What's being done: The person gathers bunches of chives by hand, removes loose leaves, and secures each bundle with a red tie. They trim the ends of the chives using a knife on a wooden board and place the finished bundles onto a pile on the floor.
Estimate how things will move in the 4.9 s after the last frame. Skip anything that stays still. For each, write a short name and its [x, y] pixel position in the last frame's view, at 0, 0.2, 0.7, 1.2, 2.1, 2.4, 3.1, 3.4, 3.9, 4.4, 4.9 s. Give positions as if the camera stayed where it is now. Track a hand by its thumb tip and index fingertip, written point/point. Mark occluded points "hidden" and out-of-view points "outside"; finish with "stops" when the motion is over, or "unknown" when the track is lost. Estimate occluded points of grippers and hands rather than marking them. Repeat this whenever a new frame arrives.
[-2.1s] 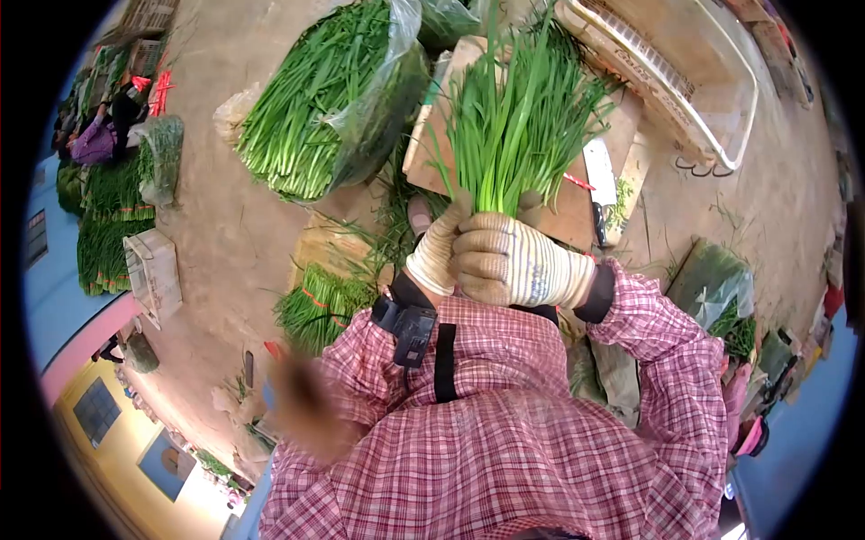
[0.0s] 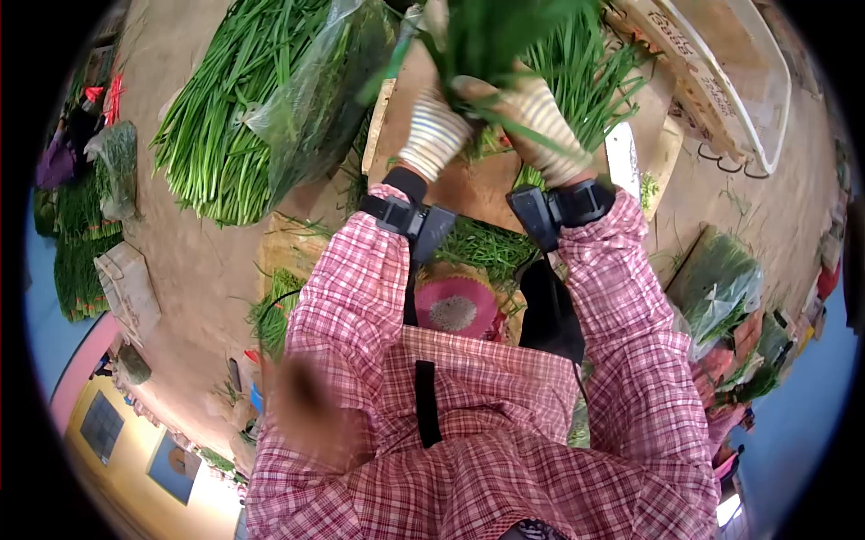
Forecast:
bunch of green chives: [489, 38] [411, 66] [419, 72] [368, 83] [288, 42] [544, 96] [656, 128] [656, 123] [595, 124] [593, 112] [593, 112]
left hand: [443, 68]/[469, 72] [450, 79]/[455, 68] [471, 86]/[465, 81] [406, 107]/[411, 77] [329, 36]/[343, 35] [563, 178]/[568, 153] [588, 147]/[589, 152] [671, 51]/[660, 55] [567, 153]/[574, 131] [463, 124]/[449, 113] [504, 150]/[494, 116]
right hand: [467, 110]/[447, 75] [542, 63]/[537, 37] [481, 183]/[492, 166] [518, 192]/[522, 144] [487, 288]/[495, 271] [522, 229]/[568, 172] [643, 193]/[640, 168] [630, 200]/[636, 176] [563, 187]/[589, 175] [564, 188]/[603, 178] [580, 184]/[596, 177]

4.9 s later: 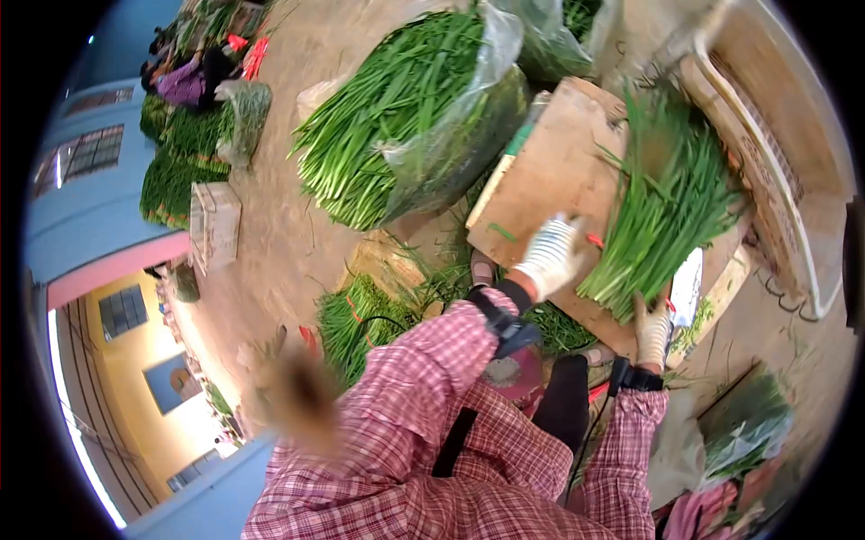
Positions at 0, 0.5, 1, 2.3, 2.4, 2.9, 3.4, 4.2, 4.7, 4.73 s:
bunch of green chives: hidden hidden hidden hidden hidden hidden [331, 134] [288, 134] [286, 127] [281, 127]
left hand: [580, 245]/[581, 214] [303, 191]/[286, 182] [299, 191]/[290, 181] [305, 150]/[305, 142] [308, 153]/[308, 144] [321, 162]/[312, 145] [330, 169]/[312, 150] [334, 144]/[323, 122] [324, 138]/[325, 124] [323, 137]/[325, 123]
right hand: [641, 290]/[658, 287] [358, 137]/[339, 90] [325, 153]/[297, 146] [324, 164]/[309, 164] [324, 164]/[312, 164] [324, 164]/[313, 167] [334, 168]/[318, 167] [299, 162]/[273, 150] [293, 178]/[276, 168] [290, 171]/[270, 161]

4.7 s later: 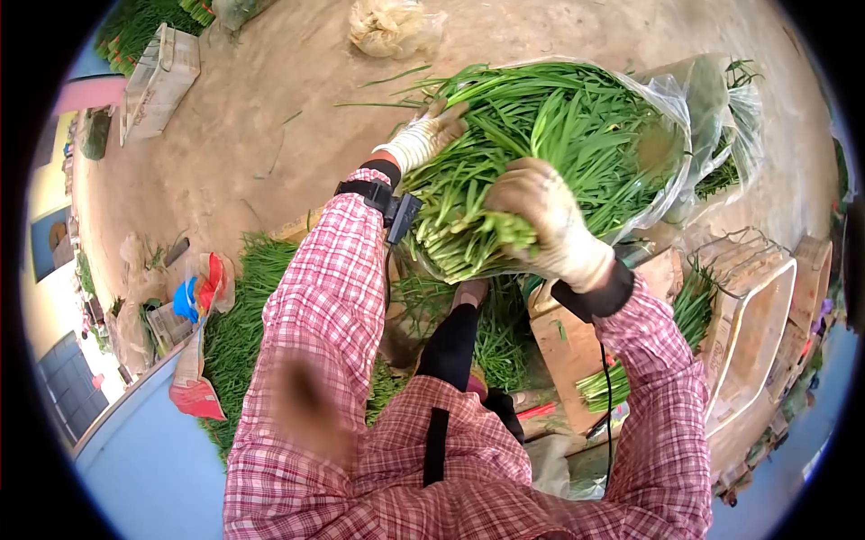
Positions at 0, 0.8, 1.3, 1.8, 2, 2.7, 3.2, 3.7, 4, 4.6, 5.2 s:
bunch of green chives: [545, 169] [582, 188] [563, 196] [678, 253] [774, 327] [524, 454] [474, 462] [469, 471] [477, 499] outside outside
left hand: [467, 132]/[465, 105] [480, 224]/[503, 167] [495, 234]/[511, 198] [511, 243]/[503, 180] [492, 244]/[494, 180] [532, 494]/[546, 439] [454, 483]/[468, 433] [421, 494]/[464, 464] [421, 508]/[491, 504] outside outside
right hand: [504, 233]/[493, 200] [539, 257]/[549, 210] [515, 289]/[501, 254] [699, 247]/[723, 235] unknown

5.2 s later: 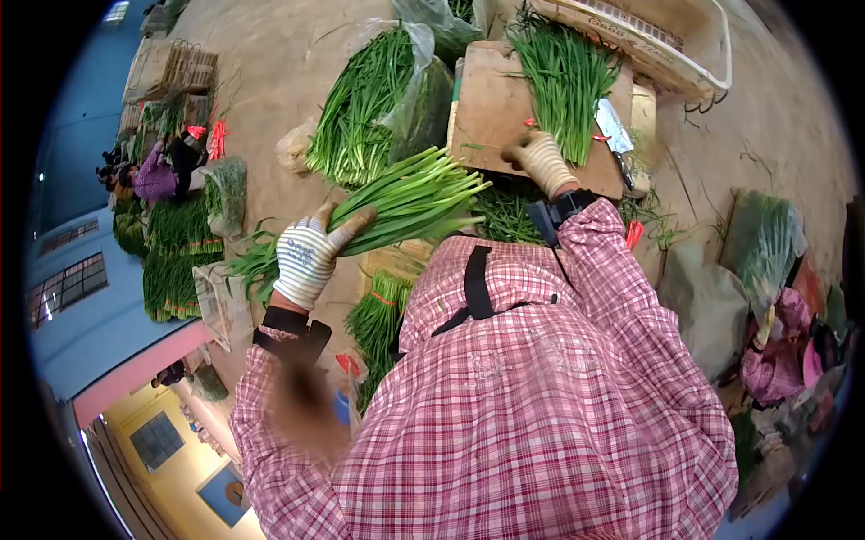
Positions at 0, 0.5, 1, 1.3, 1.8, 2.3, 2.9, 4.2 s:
bunch of green chives: [372, 216] [398, 211] [398, 208] [353, 196] [387, 216] [378, 227] [361, 235] [381, 222]
left hand: [331, 232]/[367, 209] [351, 217]/[392, 201] [354, 214]/[391, 197] [325, 229]/[331, 190] [382, 258]/[399, 250] [375, 262]/[385, 251] [360, 270]/[372, 256] [382, 259]/[384, 252]
right hand: [501, 144]/[506, 151] [504, 169]/[494, 157] [494, 179]/[490, 174] [502, 185]/[514, 170] [473, 169]/[472, 147] [549, 112]/[540, 115] [516, 132]/[509, 130] [505, 130]/[511, 134]

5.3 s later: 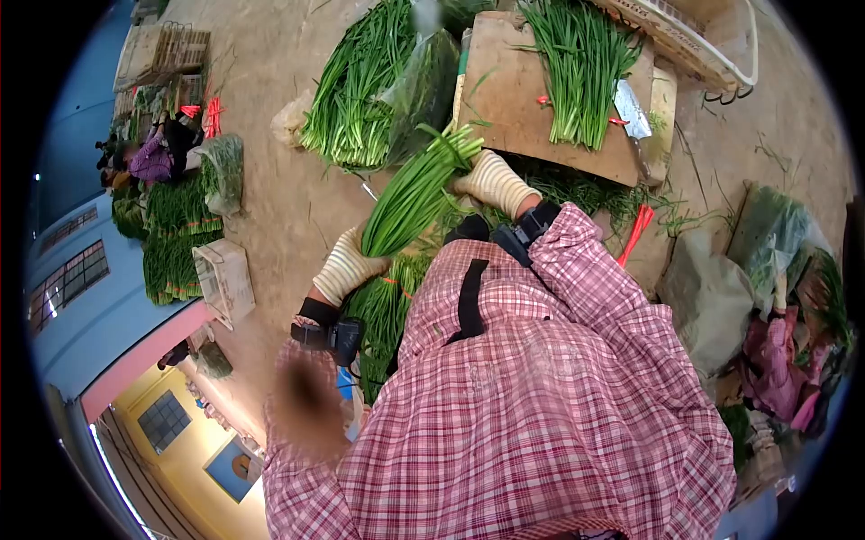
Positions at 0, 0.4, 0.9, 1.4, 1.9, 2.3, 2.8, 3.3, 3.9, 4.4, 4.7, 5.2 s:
bunch of green chives: [399, 216] [352, 241] [368, 242] [386, 237] [379, 232] [392, 236] [400, 214] [413, 208] [402, 213] [406, 216] [395, 215] [399, 215]
left hand: [391, 256]/[391, 221] [338, 295]/[337, 252] [349, 290]/[353, 242] [370, 284]/[378, 256] [364, 279]/[371, 252] [378, 276]/[382, 257] [378, 270]/[382, 257] [380, 265]/[384, 254] [388, 254]/[391, 242] [387, 257]/[391, 242] [374, 259]/[381, 251] [384, 255]/[386, 247]
right hand: [449, 182]/[451, 167] [479, 142]/[492, 136] [468, 118]/[463, 130] [465, 174]/[448, 161] [464, 151]/[462, 146] [460, 150]/[463, 145] [474, 205]/[470, 193] [505, 173]/[506, 172] [501, 156]/[494, 154] [471, 171]/[465, 167] [475, 156]/[469, 154] [474, 152]/[470, 144]

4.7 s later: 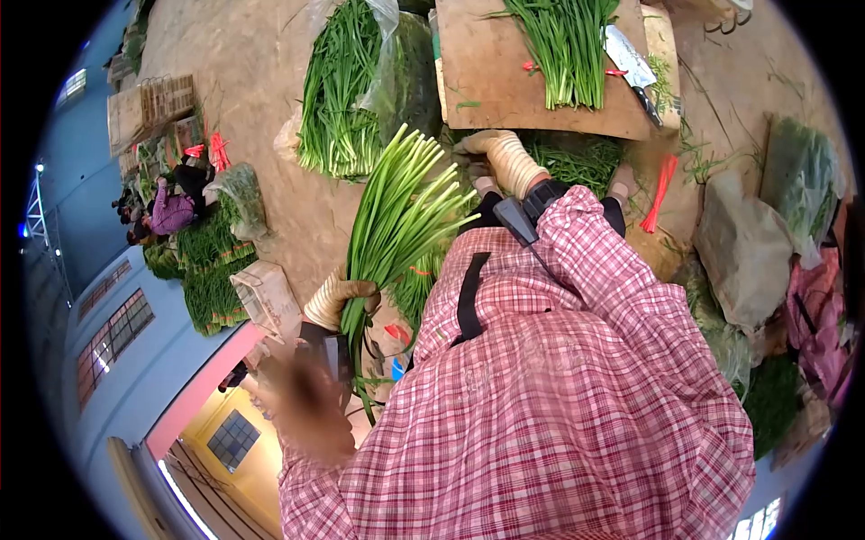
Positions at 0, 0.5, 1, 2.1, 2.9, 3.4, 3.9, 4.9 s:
bunch of green chives: [384, 235] [389, 232] [372, 241] [411, 181] [477, 126] outside [464, 32] [492, 71]
left hand: [371, 284]/[379, 271] [381, 276]/[385, 266] [368, 279]/[377, 274] [408, 214]/[404, 174] [488, 171]/[515, 152] [523, 90]/[492, 8] [500, 78]/[497, 64] [512, 103]/[523, 102]
right hand: [459, 150]/[453, 148] [449, 151]/[447, 141] [485, 144]/[486, 128] [422, 37]/[419, 39] [539, 164]/[531, 148] [548, 77]/[534, 57] [466, 50]/[471, 41] [524, 100]/[534, 94]

